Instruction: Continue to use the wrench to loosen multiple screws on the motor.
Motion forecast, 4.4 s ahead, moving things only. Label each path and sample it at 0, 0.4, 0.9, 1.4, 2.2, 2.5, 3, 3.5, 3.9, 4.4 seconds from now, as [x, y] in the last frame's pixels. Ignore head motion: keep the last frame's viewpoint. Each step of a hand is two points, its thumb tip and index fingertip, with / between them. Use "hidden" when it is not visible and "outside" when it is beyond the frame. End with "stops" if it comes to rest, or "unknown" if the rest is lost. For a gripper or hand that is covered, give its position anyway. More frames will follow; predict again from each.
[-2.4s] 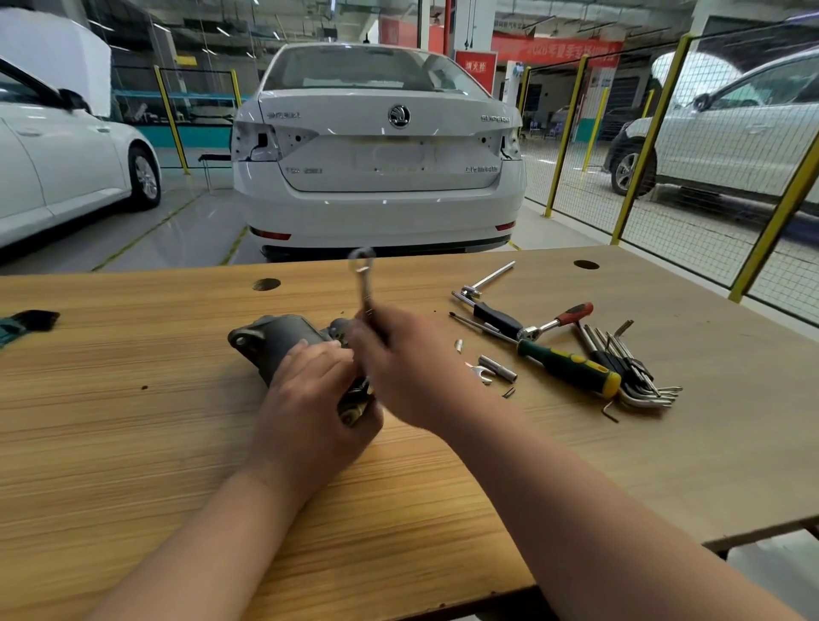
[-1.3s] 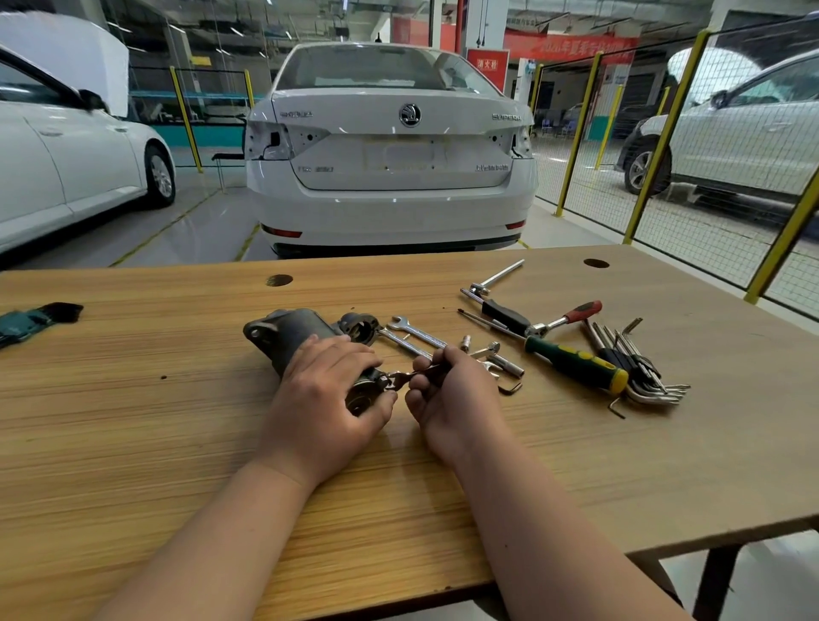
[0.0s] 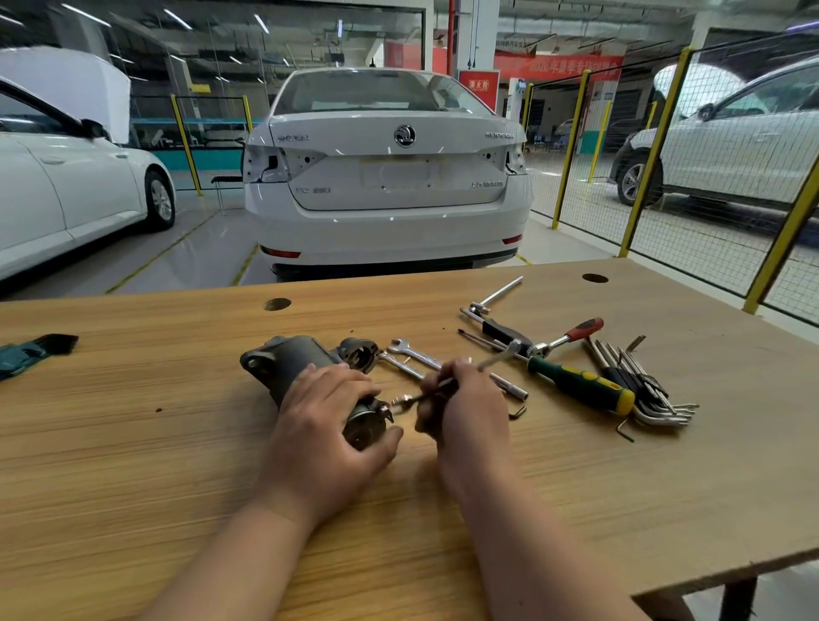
silver combination wrench: [454, 379] [433, 396] [434, 380] [319, 405] [433, 383] [434, 370] [401, 352] [442, 368] [429, 376] [382, 379]
left hand: [398, 427]/[381, 389] [391, 418]/[380, 390] [392, 411]/[379, 392] [359, 406]/[350, 383] [392, 417]/[376, 387] [391, 409]/[375, 388] [378, 406]/[367, 386] [395, 413]/[373, 387] [390, 416]/[374, 389] [379, 407]/[369, 388]
right hand: [453, 353]/[436, 362] [426, 376]/[417, 382] [424, 360]/[413, 371] [321, 398]/[321, 380] [428, 365]/[417, 373] [428, 350]/[413, 362] [375, 347]/[363, 366] [446, 341]/[429, 359] [426, 353]/[411, 370] [365, 378]/[363, 393]

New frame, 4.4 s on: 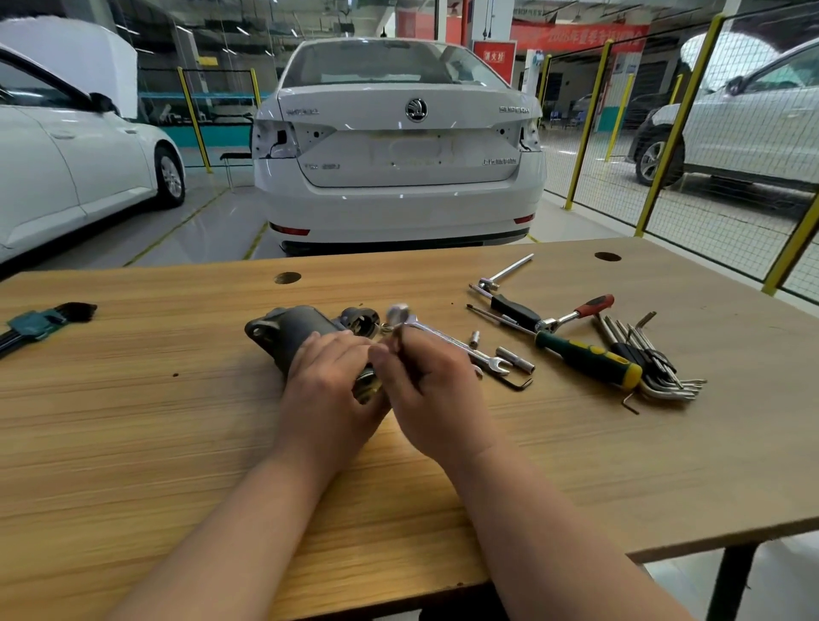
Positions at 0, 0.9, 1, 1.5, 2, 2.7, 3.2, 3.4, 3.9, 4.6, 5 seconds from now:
silver combination wrench: [390, 346] [444, 362] [444, 365] [438, 362] [433, 354] [333, 383] [438, 361] [434, 356] [435, 321] [435, 327] [441, 307]
grey starter motor: [316, 350] [318, 352] [318, 352] [320, 350] [319, 351] [317, 351] [319, 352] [319, 352] [318, 350] [325, 347] [335, 329]
left hand: [387, 375]/[377, 357] [401, 391]/[387, 350] [403, 388]/[388, 348] [394, 383]/[368, 337] [394, 384]/[367, 339] [376, 381]/[374, 348] [387, 387]/[366, 337] [392, 385]/[366, 338] [394, 380]/[366, 337] [401, 381]/[373, 340] [406, 347]/[379, 317]
right hand: [374, 345]/[372, 360] [435, 342]/[424, 350] [429, 347]/[421, 353] [419, 355]/[411, 358] [414, 348]/[408, 349] [347, 381]/[329, 363] [420, 350]/[413, 350] [417, 346]/[408, 344] [415, 316]/[399, 323] [416, 321]/[404, 323] [424, 302]/[411, 305]

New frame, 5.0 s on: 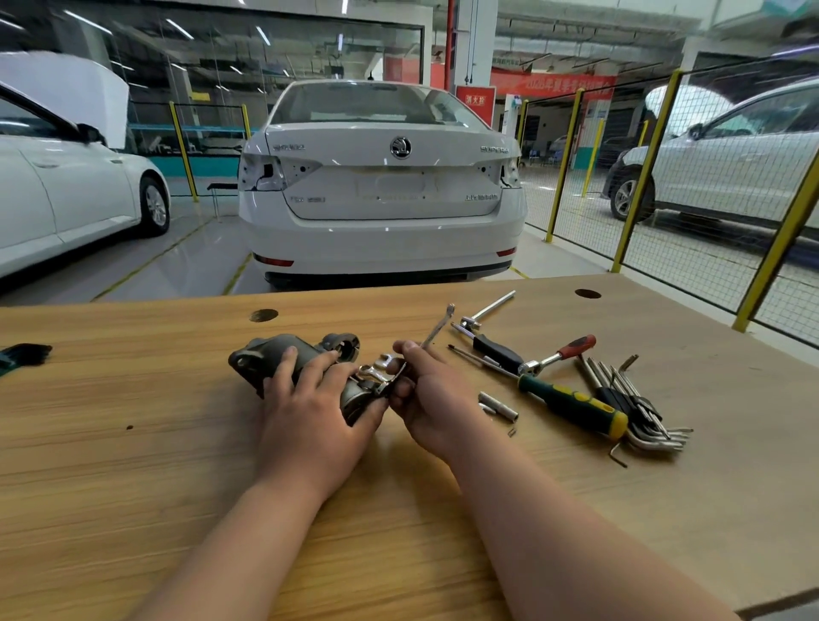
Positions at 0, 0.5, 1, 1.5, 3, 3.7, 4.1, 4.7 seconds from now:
silver combination wrench: [420, 351] [411, 345] [394, 342] [457, 337] [309, 382] [427, 363] [426, 362] [331, 372]
left hand: [383, 395]/[355, 362] [384, 398]/[353, 369] [383, 394]/[352, 364] [381, 398]/[355, 358] [361, 401]/[356, 364] [381, 410]/[355, 362] [379, 405]/[354, 361] [363, 400]/[355, 365]
right hand: [402, 346]/[389, 349] [395, 342]/[383, 346] [372, 351]/[364, 356] [437, 334]/[424, 336] [335, 393]/[312, 369] [418, 356]/[415, 354] [412, 356]/[408, 356] [333, 390]/[314, 370]

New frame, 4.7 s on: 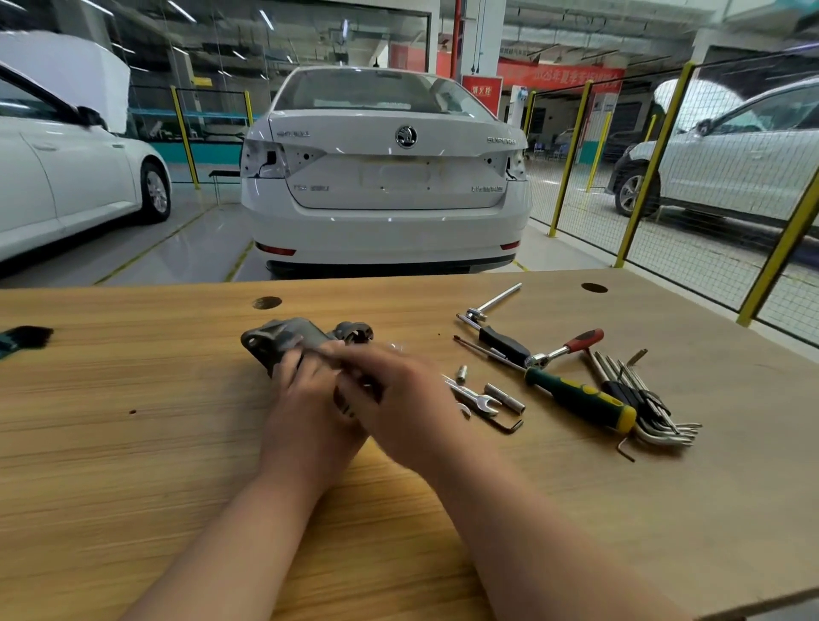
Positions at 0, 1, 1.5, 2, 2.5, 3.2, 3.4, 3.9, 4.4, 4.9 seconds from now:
silver combination wrench: [338, 360] [439, 344] [413, 331] [456, 322] [433, 353] [318, 398] [440, 316] [435, 364] [430, 361] [427, 372]
left hand: [370, 389]/[361, 354] [382, 395]/[360, 349] [382, 394]/[360, 350] [391, 399]/[361, 349] [383, 395]/[360, 344] [370, 391]/[364, 365] [391, 391]/[360, 350] stops
right hand: [340, 378]/[321, 357] [424, 341]/[422, 338] [391, 339]/[388, 334] [435, 320]/[429, 321] [423, 343]/[420, 341] [336, 396]/[327, 380] [413, 321]/[406, 320] [421, 354]/[415, 352] [416, 351]/[411, 353] [413, 361]/[404, 369]

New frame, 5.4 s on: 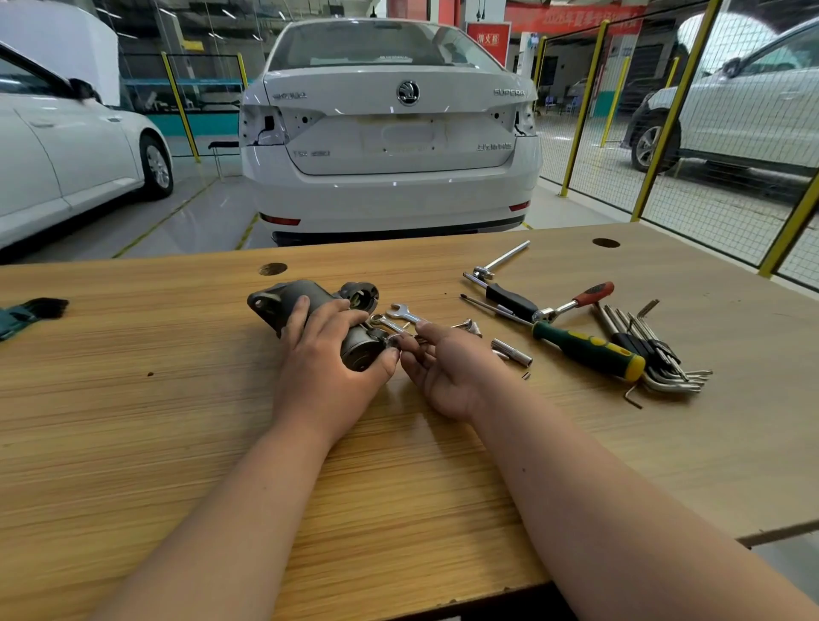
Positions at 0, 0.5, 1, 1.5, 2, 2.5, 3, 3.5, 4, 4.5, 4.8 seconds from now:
silver combination wrench: [431, 335] [430, 309] [318, 337] [466, 305] [438, 300] [347, 319] [450, 307] [443, 303] [345, 310] [485, 290] [443, 311]
left hand: [391, 350]/[366, 310] [395, 350]/[364, 308] [372, 347]/[368, 315] [395, 352]/[367, 312] [393, 349]/[367, 307] [381, 348]/[367, 315] [390, 354]/[365, 306] [390, 353]/[363, 303] [373, 346]/[363, 315] [391, 353]/[364, 307] [398, 354]/[365, 305]
right hand: [412, 327]/[407, 332] [412, 303]/[410, 307] [339, 339]/[326, 320] [451, 296]/[442, 297] [420, 293]/[410, 298] [347, 322]/[344, 306] [436, 297]/[429, 302] [425, 301]/[420, 301] [352, 325]/[338, 305] [466, 290]/[457, 287] [427, 306]/[424, 303]

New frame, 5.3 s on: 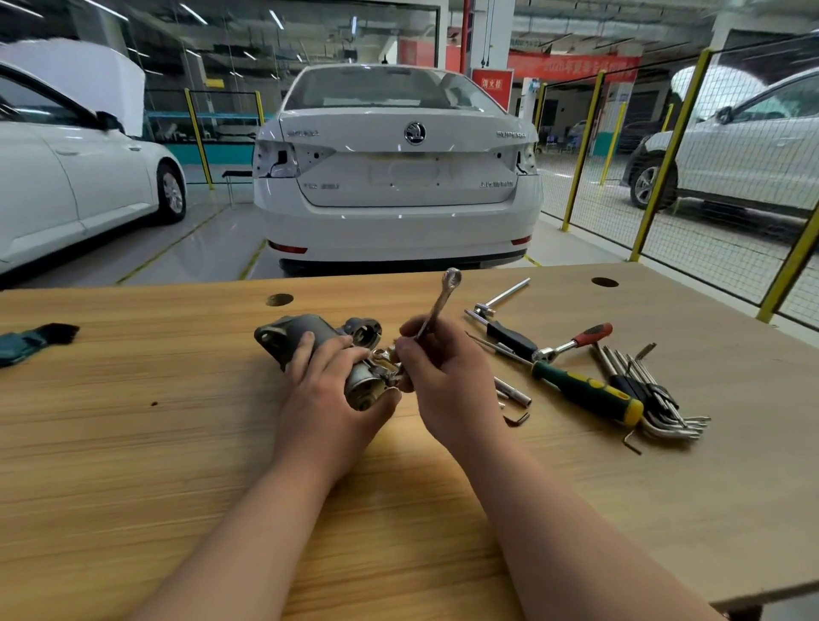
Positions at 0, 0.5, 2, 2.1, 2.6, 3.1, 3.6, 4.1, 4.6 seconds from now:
silver combination wrench: [424, 330] [411, 330] [442, 333] [447, 335] [443, 337] [341, 355] [467, 328] [435, 360] [353, 338]
left hand: [398, 389]/[369, 343] [395, 380]/[365, 340] [395, 387]/[366, 342] [395, 386]/[366, 343] [396, 387]/[366, 343] [375, 385]/[367, 346] [397, 388]/[367, 345] [392, 389]/[367, 348] [379, 387]/[361, 343]
right hand: [400, 340]/[398, 336] [389, 341]/[376, 333] [429, 330]/[417, 331] [432, 329]/[422, 332] [430, 329]/[418, 332] [345, 368]/[330, 348] [453, 323]/[444, 319] [421, 353]/[414, 353] [352, 357]/[340, 339]

